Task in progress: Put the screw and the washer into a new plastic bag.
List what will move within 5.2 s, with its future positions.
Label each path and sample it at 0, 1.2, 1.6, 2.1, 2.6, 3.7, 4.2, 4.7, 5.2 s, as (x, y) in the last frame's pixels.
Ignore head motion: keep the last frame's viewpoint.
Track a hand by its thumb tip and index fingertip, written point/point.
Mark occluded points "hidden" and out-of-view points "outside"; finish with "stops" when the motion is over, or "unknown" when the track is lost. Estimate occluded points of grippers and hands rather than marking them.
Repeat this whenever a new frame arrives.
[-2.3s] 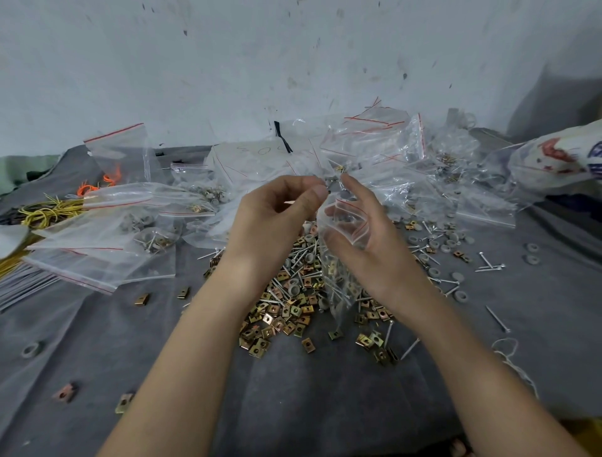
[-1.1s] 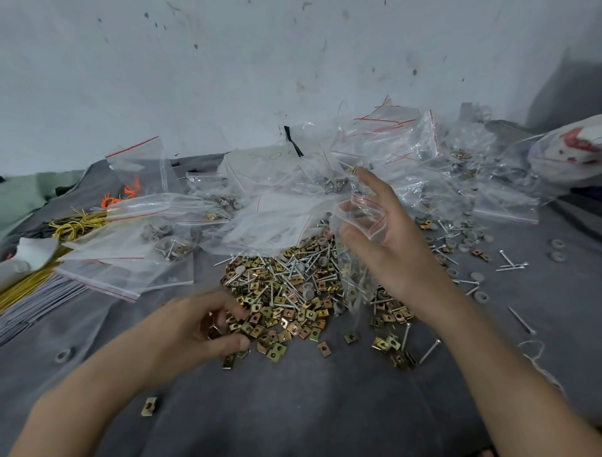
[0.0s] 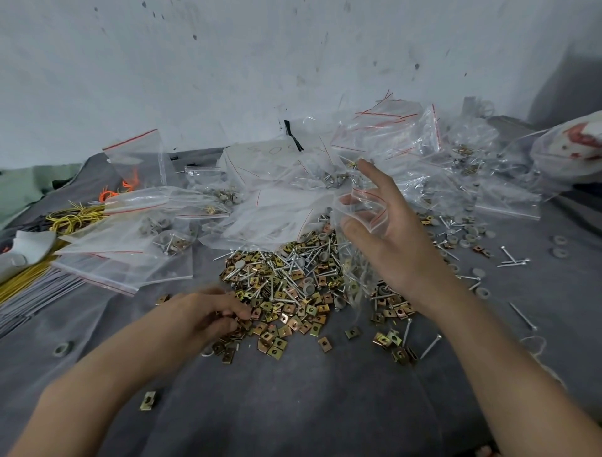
small clear zip bag with hardware: (358, 245) (358, 246) (358, 247) (359, 248) (358, 248) (359, 248) (357, 249) (353, 261) (344, 267)
brass clip nut: hidden hidden hidden hidden hidden hidden (292, 288) (298, 263) (305, 233)
left hand: (237, 324)/(256, 318) (245, 330)/(258, 327) (255, 331)/(249, 329) (250, 290)/(259, 284) (264, 293)/(264, 292) (326, 323)/(325, 318) (291, 277)/(301, 289) (288, 260)/(307, 254) (303, 234)/(307, 223)
right hand: (342, 221)/(355, 162) (341, 220)/(354, 160) (339, 219)/(354, 161) (340, 219)/(355, 161) (338, 218)/(353, 161) (341, 219)/(356, 162) (337, 224)/(352, 165) (329, 234)/(319, 196) (308, 251)/(303, 212)

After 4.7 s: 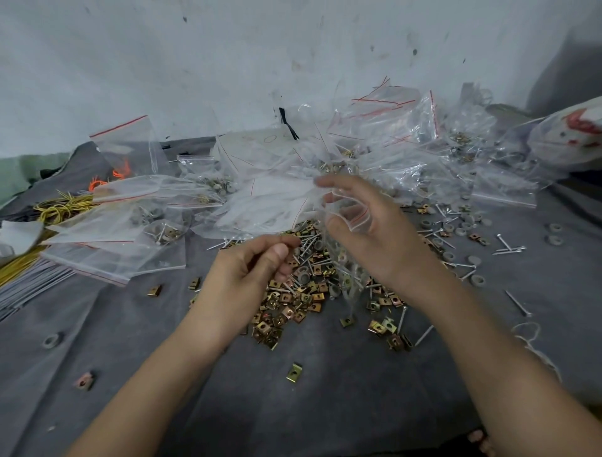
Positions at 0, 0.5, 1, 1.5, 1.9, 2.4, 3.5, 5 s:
small clear zip bag with hardware: (348, 248) (339, 255) (349, 253) (350, 255) (349, 257) (347, 256) (343, 272) (350, 251)
brass clip nut: (292, 251) (299, 220) (312, 216) (313, 212) (311, 218) (311, 221) (303, 239) hidden
left hand: (282, 248)/(301, 242) (297, 220)/(301, 209) (302, 216)/(316, 200) (311, 218)/(310, 199) (308, 223)/(314, 207) (306, 229)/(309, 212) (298, 255)/(298, 245) (316, 207)/(345, 190)
right hand: (324, 221)/(313, 182) (302, 238)/(296, 198) (317, 217)/(312, 210) (315, 220)/(312, 210) (314, 224)/(311, 218) (311, 228)/(312, 222) (304, 246)/(304, 239) (316, 221)/(340, 154)

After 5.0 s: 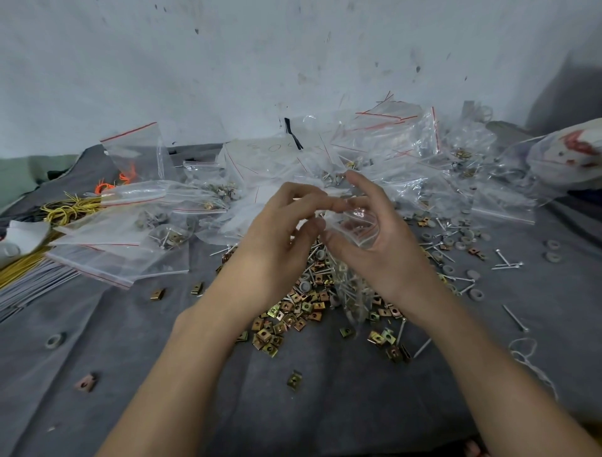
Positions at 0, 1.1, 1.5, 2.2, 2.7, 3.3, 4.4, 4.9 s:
small clear zip bag with hardware: (352, 262) (360, 251) (359, 252) (358, 254) stops
brass clip nut: hidden hidden hidden (274, 223) (273, 223) (291, 198) hidden hidden
left hand: (320, 218)/(350, 203) (301, 295)/(307, 281) (288, 268)/(297, 269) (276, 226)/(282, 221) (276, 227)/(278, 213) (292, 200)/(295, 190) (304, 283)/(310, 288) (329, 308)/(329, 289)
right hand: (320, 232)/(345, 168) (338, 226)/(352, 177) (337, 226)/(352, 177) (334, 230)/(349, 178) (335, 232)/(349, 179) (335, 243)/(353, 188) (338, 230)/(366, 179) (339, 228)/(364, 175)

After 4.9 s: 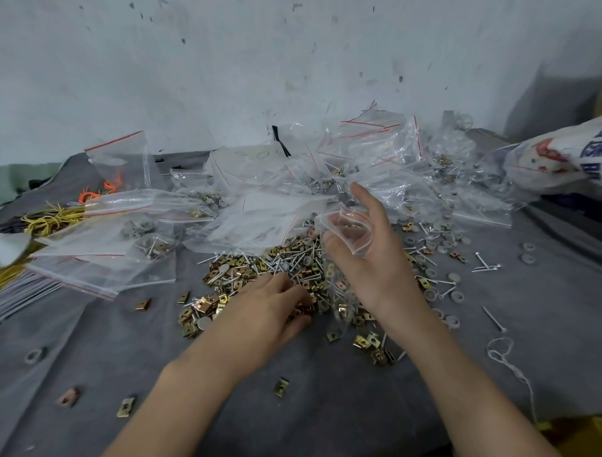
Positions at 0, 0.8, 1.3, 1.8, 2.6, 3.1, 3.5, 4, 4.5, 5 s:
brass clip nut: hidden hidden (290, 282) (286, 254) (286, 224) (300, 199) hidden hidden hidden hidden
left hand: (315, 313)/(316, 295) (315, 303)/(318, 290) (283, 282)/(301, 263) (287, 261)/(290, 237) (282, 220)/(290, 226) (294, 198)/(305, 181) (343, 205)/(343, 177) (275, 224)/(280, 210) (272, 285)/(280, 276) (277, 285)/(268, 286)
right hand: (324, 235)/(346, 183) (327, 234)/(347, 184) (325, 236)/(338, 189) (322, 240)/(328, 195) (323, 240)/(331, 195) (319, 241)/(336, 189) (312, 243)/(344, 183) (321, 240)/(345, 184) (314, 240)/(338, 184) (317, 242)/(338, 187)

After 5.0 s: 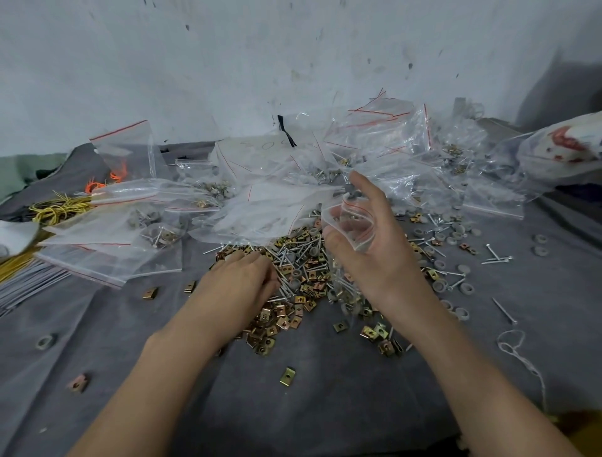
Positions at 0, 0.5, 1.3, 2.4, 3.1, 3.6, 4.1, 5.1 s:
brass clip nut: hidden (247, 236) (259, 235) (264, 198) hidden hidden hidden hidden
left hand: (283, 275)/(275, 276) (243, 232)/(257, 234) (260, 241)/(262, 223) (265, 201)/(272, 191) (323, 179)/(337, 153) (230, 260)/(229, 255) (253, 261)/(257, 255) (262, 265)/(259, 256)

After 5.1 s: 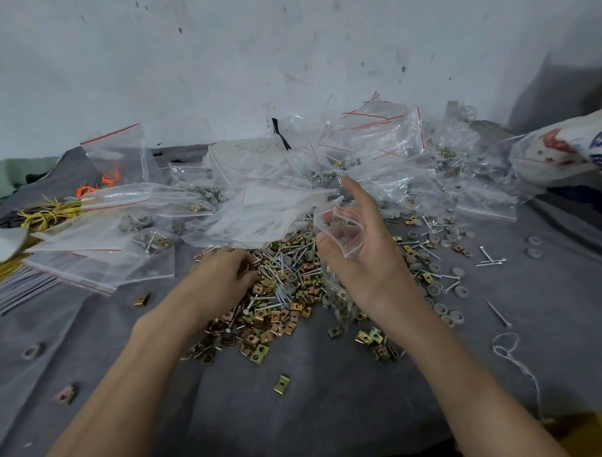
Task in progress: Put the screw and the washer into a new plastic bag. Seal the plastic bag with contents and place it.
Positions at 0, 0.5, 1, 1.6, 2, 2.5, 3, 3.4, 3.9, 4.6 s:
small clear zip bag with hardware: (340, 259) (342, 259) (342, 258) (342, 258) (344, 258) (346, 259) (349, 256) (347, 235) (341, 255) (352, 258)
brass clip nut: hidden hidden (250, 223) (273, 215) (287, 209) hidden hidden hidden hidden hidden
left hand: (255, 270)/(253, 261) (228, 259)/(228, 264) (250, 222)/(262, 216) (276, 227)/(287, 202) (289, 215)/(299, 195) (332, 190)/(342, 174) (325, 209)/(340, 194) (320, 183)/(330, 187) (313, 247)/(318, 261) (315, 272)/(319, 265)
right hand: (318, 238)/(340, 179) (321, 236)/(344, 178) (318, 236)/(342, 176) (320, 237)/(344, 177) (321, 239)/(345, 177) (321, 235)/(349, 176) (332, 224)/(347, 181) (354, 209)/(346, 187) (355, 268)/(339, 255) (359, 290)/(341, 274)

